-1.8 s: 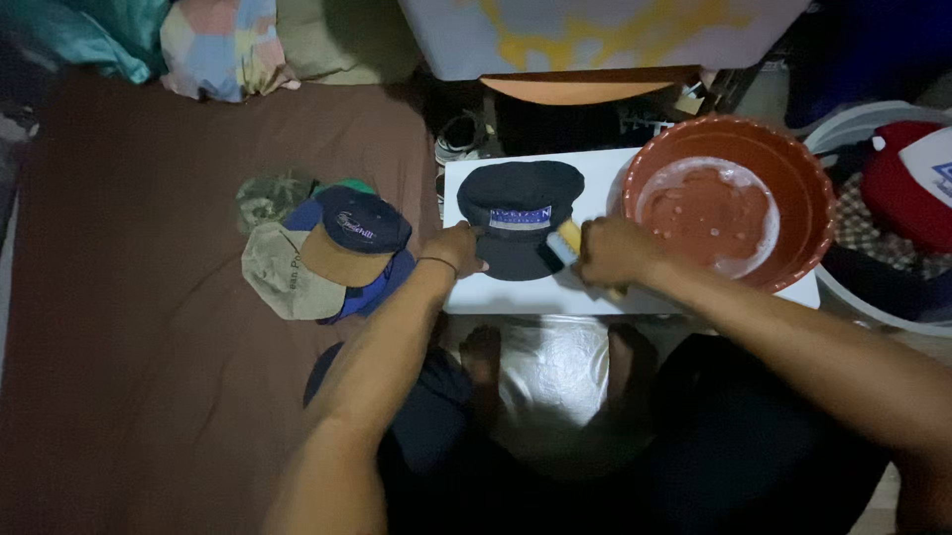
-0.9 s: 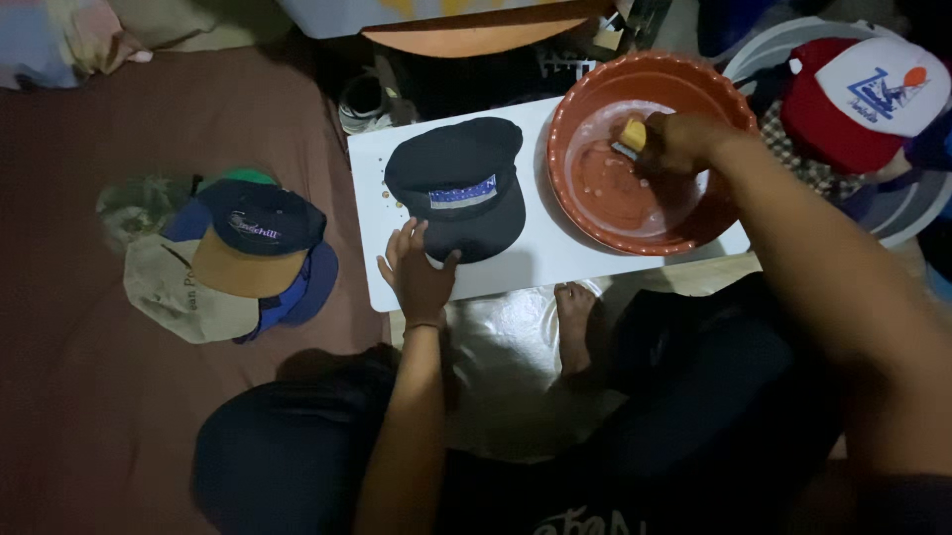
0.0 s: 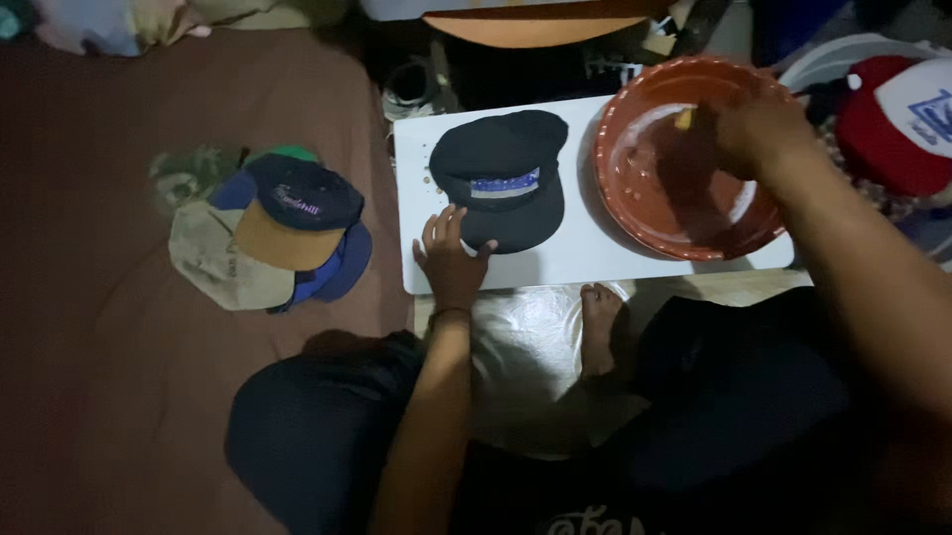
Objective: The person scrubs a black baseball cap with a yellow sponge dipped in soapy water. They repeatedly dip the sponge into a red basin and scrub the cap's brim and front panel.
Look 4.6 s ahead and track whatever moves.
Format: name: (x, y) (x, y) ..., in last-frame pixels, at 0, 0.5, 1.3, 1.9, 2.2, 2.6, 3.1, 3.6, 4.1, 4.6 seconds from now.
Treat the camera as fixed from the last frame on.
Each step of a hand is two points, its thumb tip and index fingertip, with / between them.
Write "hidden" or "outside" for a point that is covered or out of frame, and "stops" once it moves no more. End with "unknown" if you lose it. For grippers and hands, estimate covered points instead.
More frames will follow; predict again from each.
yellow scrub brush: (686, 119) (698, 142) (628, 149) (556, 208) (560, 202) (538, 210) (532, 212) (552, 196) (543, 205) (540, 201)
right hand: (704, 121)/(700, 103) (704, 145)/(731, 152) (638, 173)/(652, 153) (556, 233)/(573, 201) (555, 234)/(569, 199) (533, 250)/(554, 205) (502, 252)/(546, 207) (541, 227)/(572, 193) (541, 243)/(556, 205) (542, 229)/(552, 193)

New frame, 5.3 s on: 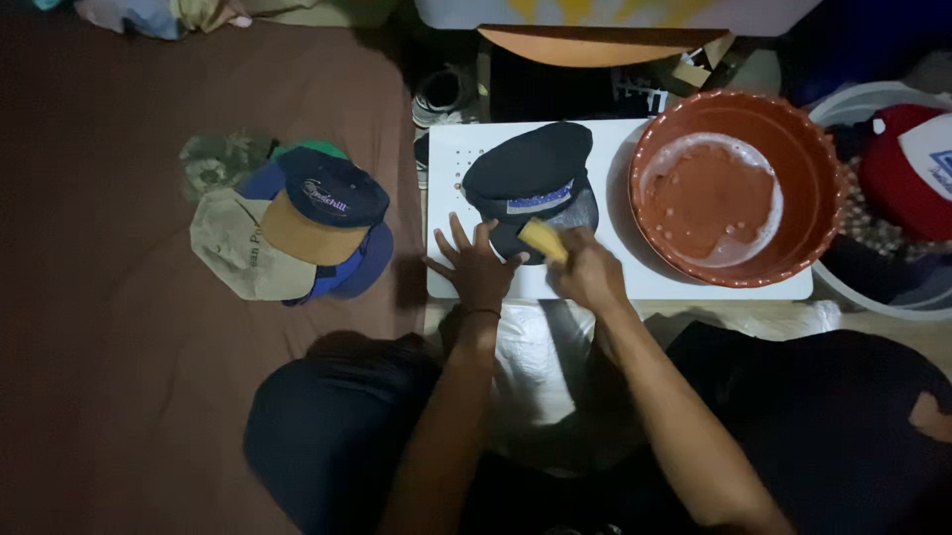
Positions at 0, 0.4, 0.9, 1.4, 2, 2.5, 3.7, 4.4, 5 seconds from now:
yellow scrub brush: (543, 239) (591, 220) (547, 246) (548, 255) (572, 227) (552, 237) (553, 251) (563, 237) (567, 232)
left hand: (521, 256)/(492, 222) (520, 257)/(494, 222) (523, 257)/(496, 223) (501, 248)/(484, 212) (523, 251)/(483, 208) stops
right hand: (552, 263)/(556, 239) (587, 244)/(607, 223) (552, 271)/(562, 247) (558, 282)/(561, 250) (584, 244)/(592, 237) (567, 263)/(571, 236) (563, 273)/(569, 245) (566, 263)/(581, 248) (564, 255)/(589, 244)

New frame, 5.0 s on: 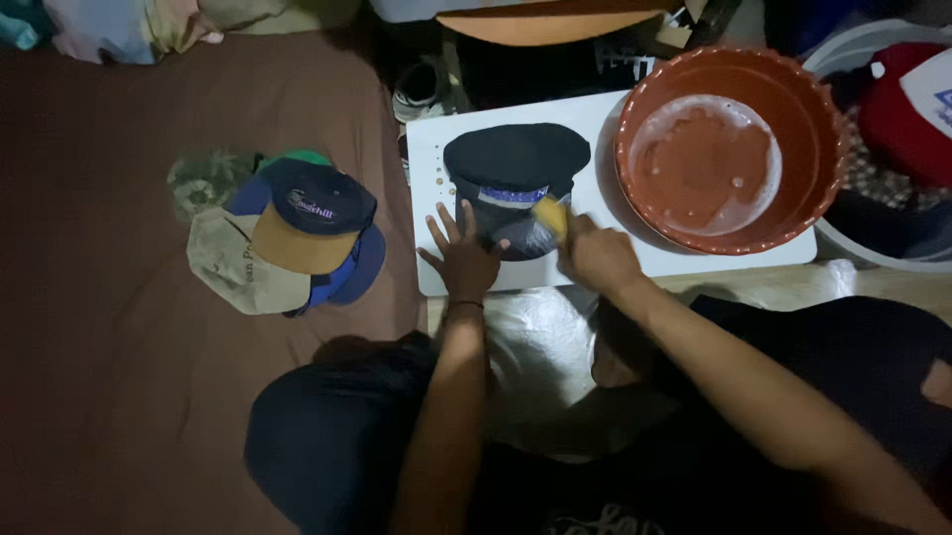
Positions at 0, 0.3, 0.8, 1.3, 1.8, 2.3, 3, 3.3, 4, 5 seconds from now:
yellow scrub brush: (552, 217) (557, 211) (544, 238) (534, 252) (576, 201) (555, 222) (539, 240) (535, 253) (577, 200) (538, 251)
right hand: (550, 240)/(576, 226) (561, 233)/(580, 231) (552, 259)/(564, 236) (547, 277)/(556, 249) (587, 231)/(591, 191) (561, 241)/(579, 233) (559, 274)/(563, 239) (551, 267)/(546, 241) (577, 224)/(588, 211) (546, 266)/(555, 244)

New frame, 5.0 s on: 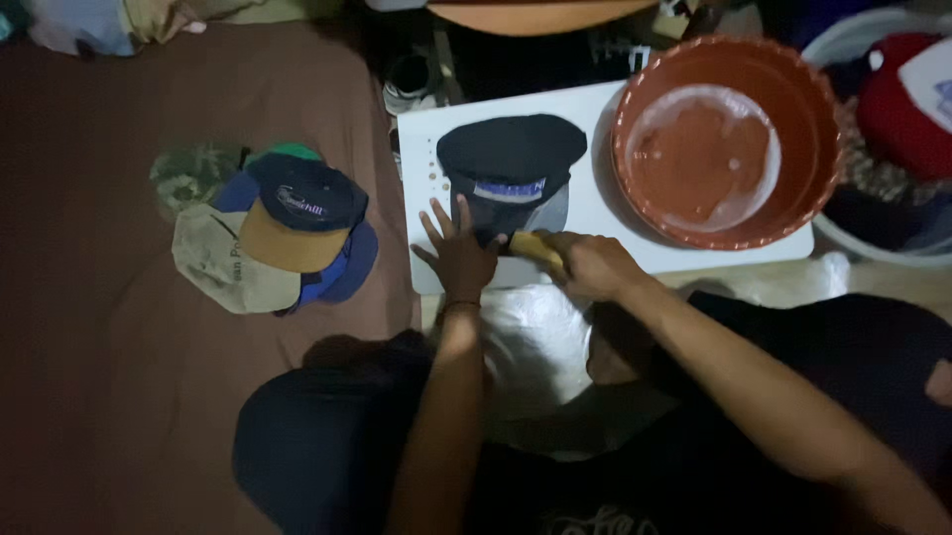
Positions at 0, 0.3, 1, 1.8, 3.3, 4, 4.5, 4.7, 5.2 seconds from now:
yellow scrub brush: (534, 248) (540, 238) (542, 229) (532, 234) (574, 198) (555, 248) (543, 263) (577, 198) (565, 205)
right hand: (542, 264)/(551, 241) (547, 261)/(558, 247) (559, 253)/(571, 232) (548, 270)/(558, 245) (581, 228)/(593, 222) (566, 270)/(578, 253) (548, 282)/(558, 266) (581, 218)/(592, 203) (567, 231)/(584, 203)

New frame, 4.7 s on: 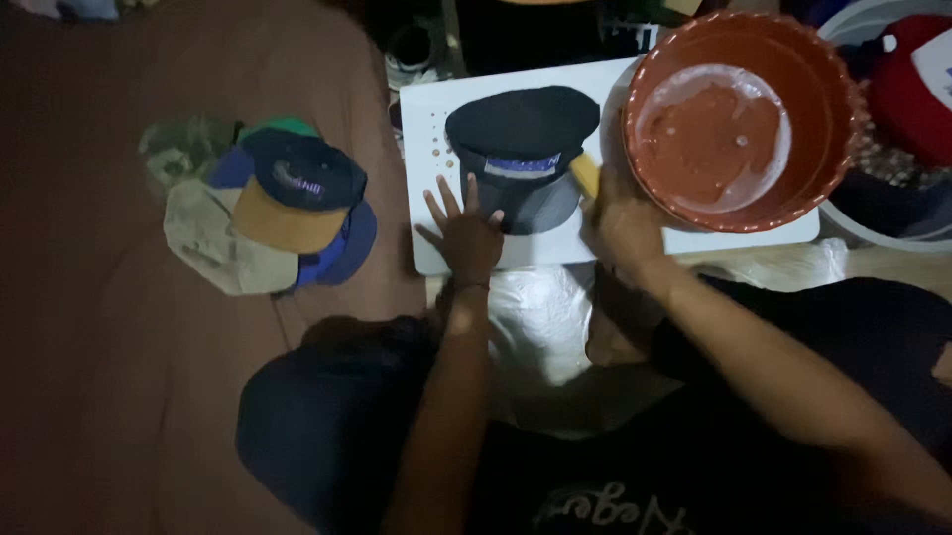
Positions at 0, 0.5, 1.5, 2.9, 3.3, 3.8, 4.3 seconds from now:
yellow scrub brush: (586, 177) (574, 184) (569, 178) (524, 228) (545, 190) (546, 194) (538, 220)
right hand: (590, 198)/(601, 182) (575, 210)/(593, 183) (578, 213)/(595, 186) (556, 251)/(563, 250) (549, 213)/(558, 171) (556, 220)/(577, 222) (529, 241)/(563, 246)

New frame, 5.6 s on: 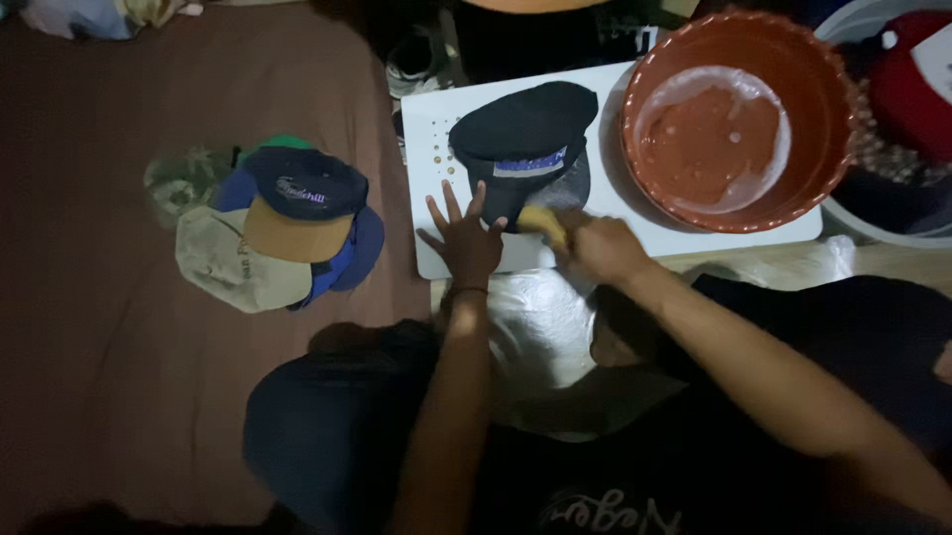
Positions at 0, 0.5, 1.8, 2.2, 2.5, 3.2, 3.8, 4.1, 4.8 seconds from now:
yellow scrub brush: (541, 223) (578, 188) (568, 193) (549, 216) (544, 218) (551, 179) (551, 182) (549, 159) (580, 122)
left hand: (505, 219)/(481, 182) (507, 222)/(481, 185) (492, 224)/(478, 182) (492, 225)/(476, 184) (491, 228)/(481, 184) (478, 98)/(470, 88) (502, 152)/(503, 127) (502, 145)/(499, 130) (483, 154)/(476, 145)
right hand: (548, 245)/(569, 229) (581, 210)/(599, 190) (572, 228)/(580, 203) (563, 241)/(569, 220) (575, 235)/(577, 214) (577, 188)/(572, 164) (585, 180)/(605, 186) (567, 167)/(584, 156) (635, 145)/(594, 122)

